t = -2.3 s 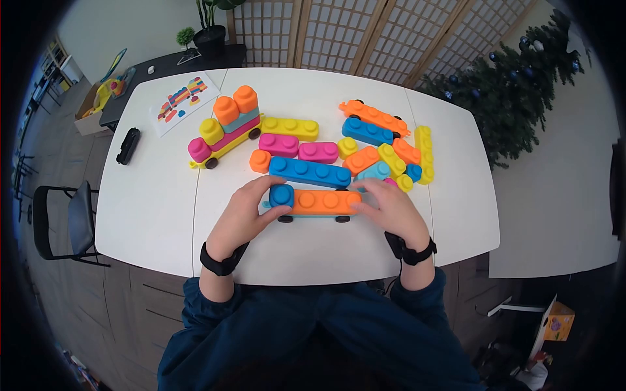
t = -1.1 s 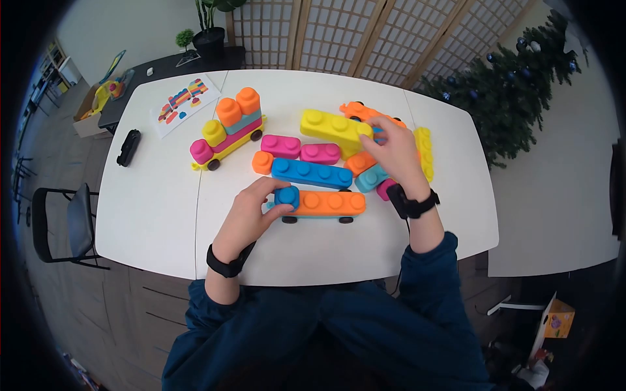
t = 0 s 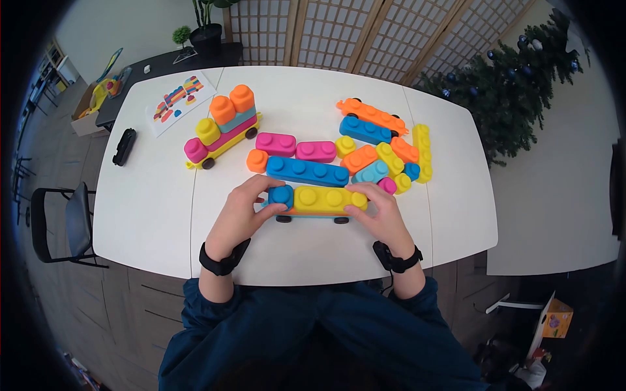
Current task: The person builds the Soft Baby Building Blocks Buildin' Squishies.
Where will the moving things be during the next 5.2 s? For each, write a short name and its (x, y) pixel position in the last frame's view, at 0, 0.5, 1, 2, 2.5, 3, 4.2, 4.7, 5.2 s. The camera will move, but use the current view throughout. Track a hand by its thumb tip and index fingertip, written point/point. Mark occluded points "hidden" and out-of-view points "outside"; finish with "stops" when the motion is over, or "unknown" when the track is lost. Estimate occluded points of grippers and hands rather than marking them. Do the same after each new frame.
yellow three-stud block: (330, 199) (329, 201) (330, 200) (328, 200) (331, 201) (331, 200) (325, 200) (321, 205) (322, 210)
pink two-stud block: (276, 144) (276, 144) (276, 144) (284, 138) (291, 192) stops
pink two-stud block: (316, 151) (316, 151) (316, 151) (316, 151) (316, 151) (316, 151) (316, 149) (351, 187) (343, 194)
left hand: (283, 205)/(281, 183) (283, 205)/(279, 182) (281, 204)/(280, 182) (271, 142)/(265, 125) (282, 195)/(276, 175) (285, 202)/(276, 177) stops
right hand: (345, 206)/(349, 185) (350, 206)/(357, 184) (352, 206)/(360, 187) (349, 206)/(357, 187) (348, 206)/(356, 187) (348, 206)/(355, 187) (330, 151)/(331, 139) (364, 187)/(368, 172) (344, 196)/(346, 177)

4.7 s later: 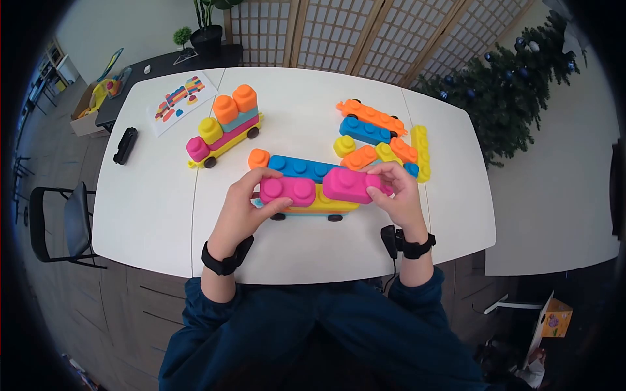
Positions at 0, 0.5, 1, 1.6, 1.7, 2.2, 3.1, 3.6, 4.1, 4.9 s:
pink two-stud block: (288, 191) (289, 191) (290, 191) (292, 191) (292, 191) (292, 191) (289, 192) (293, 203) stops
pink two-stud block: (352, 185) (344, 192) (344, 192) (346, 193) (346, 193) (345, 193) (343, 194) (342, 203) stops
long blue four-stud block: (308, 169) (308, 169) (308, 169) (308, 169) (308, 169) (308, 169) (311, 156) (318, 182) stops
left hand: (291, 199)/(278, 175) (291, 199)/(279, 174) (293, 200)/(280, 176) (294, 200)/(282, 176) (295, 200)/(282, 176) (257, 162)/(257, 142) (271, 171)/(266, 137) (282, 197)/(275, 160) stops
right hand: (365, 186)/(368, 171) (345, 194)/(347, 176) (342, 193)/(344, 177) (352, 199)/(355, 177) (351, 199)/(355, 177) (350, 199)/(355, 177) (364, 189)/(377, 157) (364, 187)/(367, 163) (364, 193)/(369, 170) (365, 193)/(368, 171)

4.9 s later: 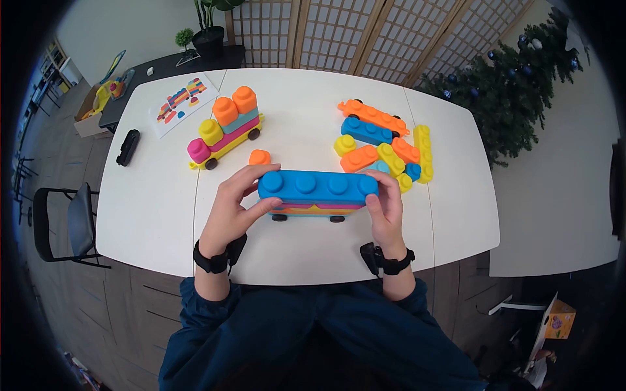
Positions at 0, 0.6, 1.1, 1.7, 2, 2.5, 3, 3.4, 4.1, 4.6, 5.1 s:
teal wheeled base with orange and blue blocks: (309, 214) (310, 215) (310, 214) (310, 214) (310, 214) (309, 214) (306, 213) (303, 134) (308, 128) (301, 124) (304, 123)
yellow three-stud block: (322, 209) (323, 210) (323, 210) (323, 210) (321, 210) (321, 210) (317, 207) (320, 122) (318, 115) stops
pink two-stud block: (293, 205) (294, 206) (294, 206) (290, 205) (289, 206) (292, 206) (286, 203) (285, 107) (287, 104) (277, 103) (287, 100)
pink two-stud block: (339, 206) (340, 206) (339, 206) (338, 206) (338, 206) (339, 206) (337, 204) (340, 113) (331, 107) (321, 102) (331, 104)
long blue four-stud block: (319, 187) (318, 187) (318, 188) (319, 187) (319, 188) (319, 188) (314, 184) (318, 89) (311, 88) (298, 84) (312, 84)
small orange one-stud block: (259, 157) (259, 157) (259, 157) (260, 159) (266, 168) (273, 181) (266, 176) (274, 65) (272, 74) (258, 75) (277, 69)
left hand: (280, 200)/(277, 165) (283, 203)/(277, 167) (278, 200)/(276, 165) (261, 166)/(261, 142) (271, 181)/(268, 144) (280, 206)/(279, 156) (273, 206)/(269, 170) (272, 114)/(265, 88) (273, 107)/(265, 93) (223, 117)/(215, 98) (226, 117)/(222, 100)
right hand: (365, 195)/(368, 172) (362, 196)/(367, 173) (357, 196)/(366, 172) (358, 196)/(366, 172) (357, 196)/(365, 172) (357, 196)/(365, 170) (339, 210)/(346, 181) (339, 128)/(350, 102) (335, 119)/(343, 97) (327, 113)/(337, 91) (332, 115)/(342, 94)

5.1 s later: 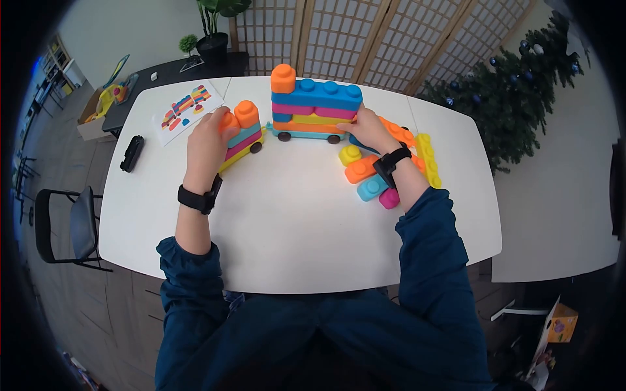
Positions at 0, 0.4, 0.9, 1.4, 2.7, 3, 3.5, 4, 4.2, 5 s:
orange wheeled base: (395, 130) (395, 130) (395, 130) (389, 126) (352, 189) (318, 215) (320, 213) (322, 212) (321, 212) (320, 219)
blue three-stud block: (358, 143) (358, 143) (358, 143) (358, 143) (358, 143) (358, 143) (358, 143) (358, 143) (377, 146) (326, 214)
left hand: (232, 126)/(227, 108) (239, 127)/(234, 108) (296, 184)/(294, 168) (298, 191)/(298, 180) (287, 210)/(276, 172) (290, 231)/(285, 188) (291, 223)/(294, 195) (291, 223)/(291, 197) (291, 223)/(292, 197) (289, 209)/(282, 168)
right hand: (337, 124)/(347, 103) (338, 125)/(347, 107) (393, 127)/(397, 116) (405, 138)/(407, 129) (378, 204)/(376, 173) (345, 223)/(340, 199) (340, 221)/(338, 197) (392, 143)/(398, 136) (392, 145)/(397, 139) (349, 202)/(357, 186)

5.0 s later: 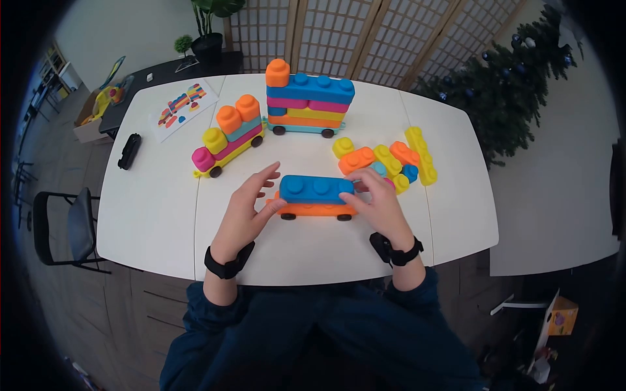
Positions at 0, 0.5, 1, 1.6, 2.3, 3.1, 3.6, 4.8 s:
blue three-stud block: (316, 190) (307, 199) (306, 199) (305, 199) (305, 198) (304, 197) (304, 197) hidden
small yellow one-stud block: (342, 148) (342, 148) (342, 148) (342, 148) (342, 147) (348, 198) (348, 198) hidden
left hand: (283, 199)/(276, 159) (284, 202)/(282, 185) stops
right hand: (343, 192)/(350, 177) (328, 204)/(336, 189) (327, 203)/(335, 188) (335, 202)/(340, 182) (343, 148)/(351, 138) (352, 203)/(349, 187) (350, 203)/(350, 187) (370, 158)/(369, 149)

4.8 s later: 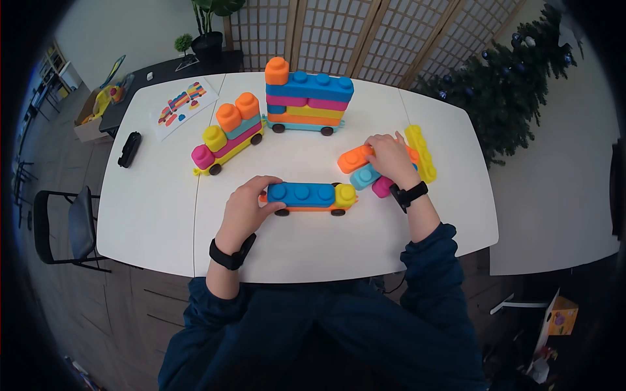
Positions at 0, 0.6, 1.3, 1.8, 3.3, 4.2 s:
blue three-stud block: hidden (301, 202) (303, 203) (314, 199) (305, 204) (307, 204)
orange two-stud block: (356, 158) (296, 183) (288, 188) (289, 190) (291, 188) (292, 184)
orange two-stud block: (412, 154) (412, 154) (412, 154) (402, 150) (339, 189) (339, 186)
right hand: (369, 155)/(369, 146) (307, 186)/(319, 174) (298, 195)/(307, 178) (410, 149)/(416, 144) (346, 196)/(349, 178) (341, 195)/(341, 175)

